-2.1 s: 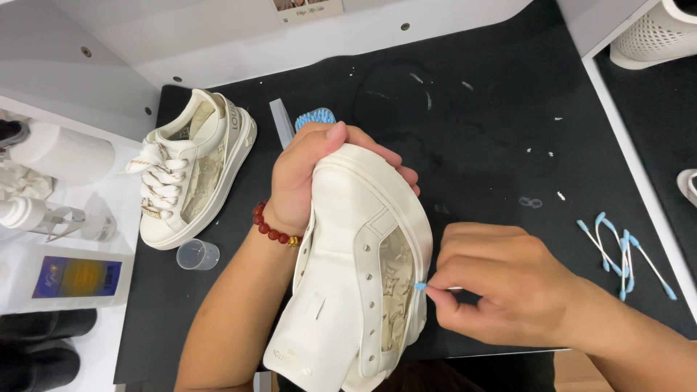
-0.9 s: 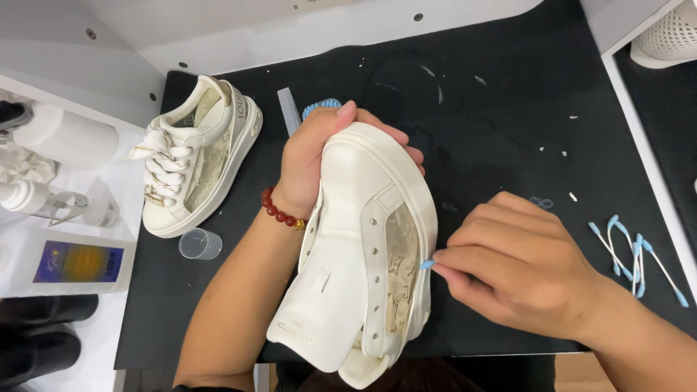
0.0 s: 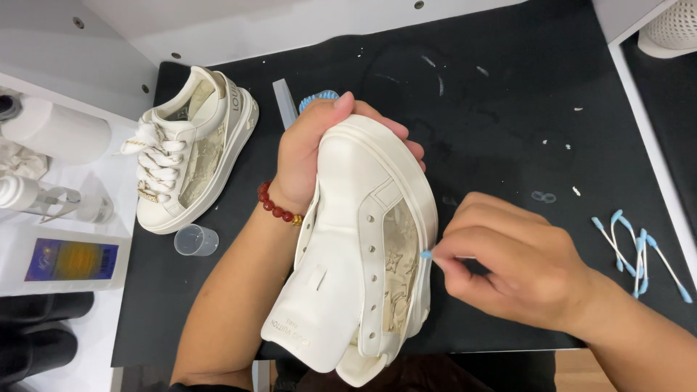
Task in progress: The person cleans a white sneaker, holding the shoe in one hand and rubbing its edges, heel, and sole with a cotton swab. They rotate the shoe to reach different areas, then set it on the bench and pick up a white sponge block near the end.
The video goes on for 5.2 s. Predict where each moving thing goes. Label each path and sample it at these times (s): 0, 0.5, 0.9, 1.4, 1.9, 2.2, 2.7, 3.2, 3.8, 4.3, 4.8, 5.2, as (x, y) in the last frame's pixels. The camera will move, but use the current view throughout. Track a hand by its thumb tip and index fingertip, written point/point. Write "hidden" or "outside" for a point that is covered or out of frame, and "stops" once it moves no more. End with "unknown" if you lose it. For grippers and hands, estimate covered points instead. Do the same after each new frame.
unlaced white sneaker: (355, 248) (355, 250) (355, 252) (354, 253) (353, 251) (355, 250) (354, 250) (353, 250) (354, 256) (368, 285) (391, 308) (400, 337)
blue-tipped cotton swab: (457, 257) (460, 259) (456, 268) (456, 261) (454, 263) (456, 268) (452, 271) (452, 265) (460, 254) (478, 260) (495, 245) (516, 268)
left hand: (345, 94)/(394, 140) (344, 94)/(391, 144) (346, 97)/(394, 149) (344, 99)/(395, 142) (344, 97)/(390, 145) (346, 95)/(392, 144) (347, 97)/(394, 148) (345, 97)/(397, 141) (343, 99)/(397, 144) (362, 122)/(419, 161) (377, 147)/(431, 177) (387, 178)/(442, 197)
right hand: (437, 256)/(445, 250) (438, 256)/(449, 249) (435, 266)/(440, 258) (434, 261)/(440, 252) (434, 261)/(439, 253) (432, 265)/(440, 259) (428, 270)/(441, 265) (431, 261)/(442, 258) (436, 247)/(448, 243) (447, 234)/(466, 237) (463, 239)/(475, 236) (470, 261)/(484, 258)

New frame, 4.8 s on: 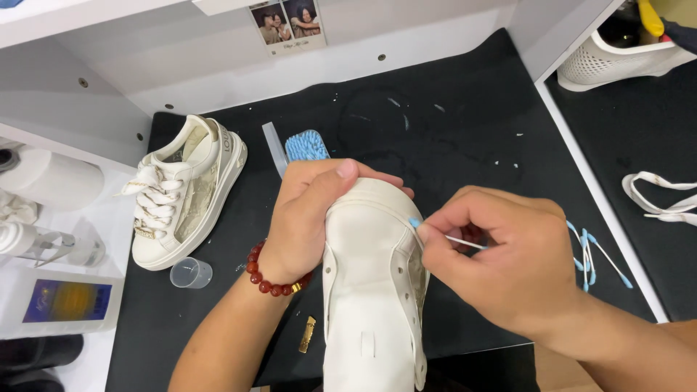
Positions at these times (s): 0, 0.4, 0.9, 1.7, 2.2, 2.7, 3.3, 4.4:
unlaced white sneaker: (372, 299) (382, 320) (389, 355) (423, 375) (416, 375) (422, 373) (424, 365) (443, 381)
blue-tipped cotton swab: (453, 238) (470, 254) (496, 286) (507, 294) (521, 278) (510, 282) (486, 283) (507, 386)
left hand: (350, 165)/(397, 188) (360, 186)/(406, 201) (379, 234)/(424, 241) (408, 265)/(460, 257) (413, 264)/(463, 258) (414, 258)/(461, 248) (403, 246)/(440, 223) (380, 336)/(389, 239)
right hand: (427, 236)/(437, 233) (434, 252)/(445, 248) (466, 289)/(472, 283) (467, 306)/(481, 302) (489, 291)/(510, 284) (480, 297)/(498, 285) (461, 289)/(487, 290) (473, 377)/(480, 366)

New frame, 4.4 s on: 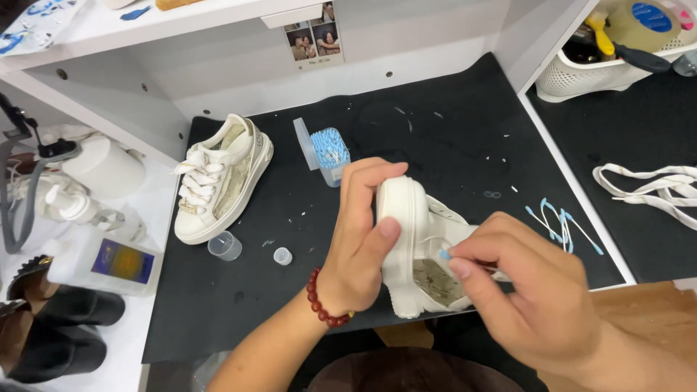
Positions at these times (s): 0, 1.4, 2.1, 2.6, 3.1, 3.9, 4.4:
unlaced white sneaker: (433, 261) (404, 339) (392, 338) (385, 336) (387, 337) (395, 340) (392, 339)
blue-tipped cotton swab: (477, 262) outside outside outside outside outside outside
left hand: (392, 224)/(395, 175) outside outside outside outside outside outside
right hand: (454, 261)/(459, 252) outside outside outside/(438, 390) outside/(435, 389) outside outside

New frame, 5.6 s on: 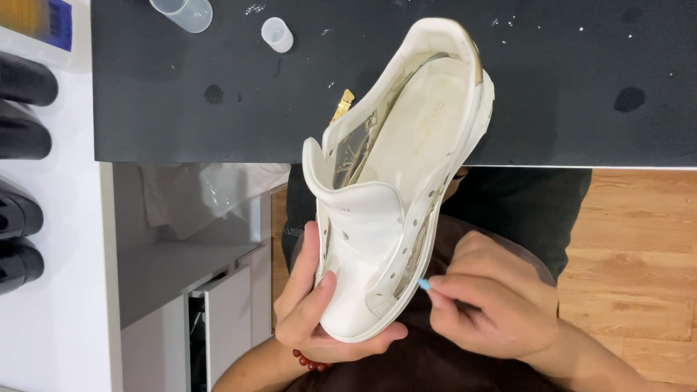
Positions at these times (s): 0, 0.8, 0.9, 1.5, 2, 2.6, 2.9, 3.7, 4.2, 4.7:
unlaced white sneaker: (394, 187) (396, 187) (396, 188) (397, 190) (384, 191) (384, 196) (387, 185) (402, 146) (388, 146) (373, 148)
blue-tipped cotton swab: (444, 294) (450, 282) (447, 291) (434, 277) (484, 235) (499, 211) (627, 125) (213, 3) outside outside
left hand: (401, 334)/(324, 269) (399, 336)/(329, 268) (399, 337)/(328, 270) (397, 335)/(325, 274) (391, 333)/(317, 264) (394, 320)/(310, 253) (385, 315)/(315, 261) (351, 238)/(357, 225) (339, 243)/(348, 223) (367, 273)/(316, 215)
right hand: (425, 280)/(438, 276) (432, 264)/(445, 262) (426, 272)/(439, 270) (432, 286)/(433, 266) (459, 234)/(458, 222) (514, 217)/(509, 159) (614, 155)/(641, 118) outside outside outside

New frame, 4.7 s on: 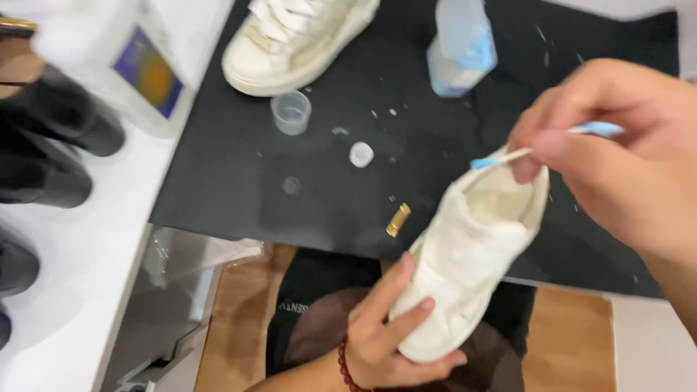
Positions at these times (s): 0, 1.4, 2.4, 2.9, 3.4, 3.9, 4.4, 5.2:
unlaced white sneaker: (474, 253) (487, 241) (486, 240) (492, 243) (488, 245) (488, 244) (487, 241) (492, 240)
blue-tipped cotton swab: (544, 146) (540, 329) (538, 314) (544, 314) (539, 311) (532, 318) (550, 329) (528, 349)
left hand: (458, 358)/(429, 301) (477, 354)/(461, 292) (476, 359)/(459, 299) (480, 360)/(463, 304) (478, 357)/(465, 303) (479, 355)/(465, 299) (483, 359)/(458, 290) (485, 355)/(458, 288)
right hand: (525, 145)/(533, 151) (513, 322)/(527, 306) (507, 312)/(516, 303) (508, 300)/(521, 293) (508, 293)/(520, 288) (504, 302)/(513, 295) (521, 315)/(531, 306) (494, 330)/(504, 323)

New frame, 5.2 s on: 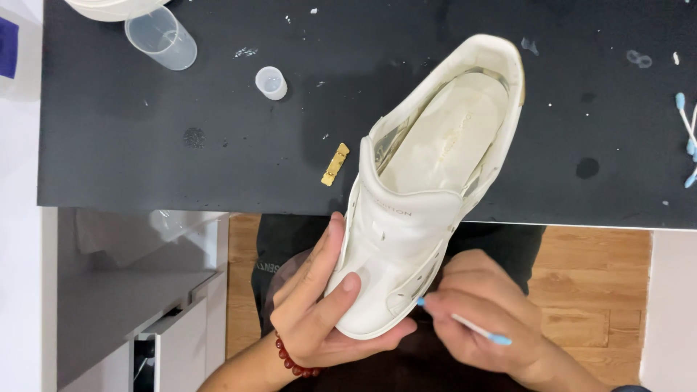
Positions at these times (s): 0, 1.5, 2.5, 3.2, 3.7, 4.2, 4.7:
unlaced white sneaker: (423, 191) (424, 185) (415, 186) (418, 185) (422, 187) (421, 192) (421, 206)
blue-tipped cotton swab: (464, 321) (466, 313) (451, 320) (468, 286) (480, 262) (486, 245) (589, 127)
left hand: (414, 327)/(353, 266) (414, 322)/(355, 257) (417, 313)/(351, 253) (418, 309)/(357, 248) (421, 313)/(357, 248) (419, 316)/(355, 251) (396, 327)/(351, 249)
right hand: (429, 296)/(437, 291) (429, 287)/(443, 281) (423, 291)/(433, 285) (445, 263)/(454, 254) (455, 241)/(467, 230) (467, 223)/(475, 215) (558, 121)/(551, 114)

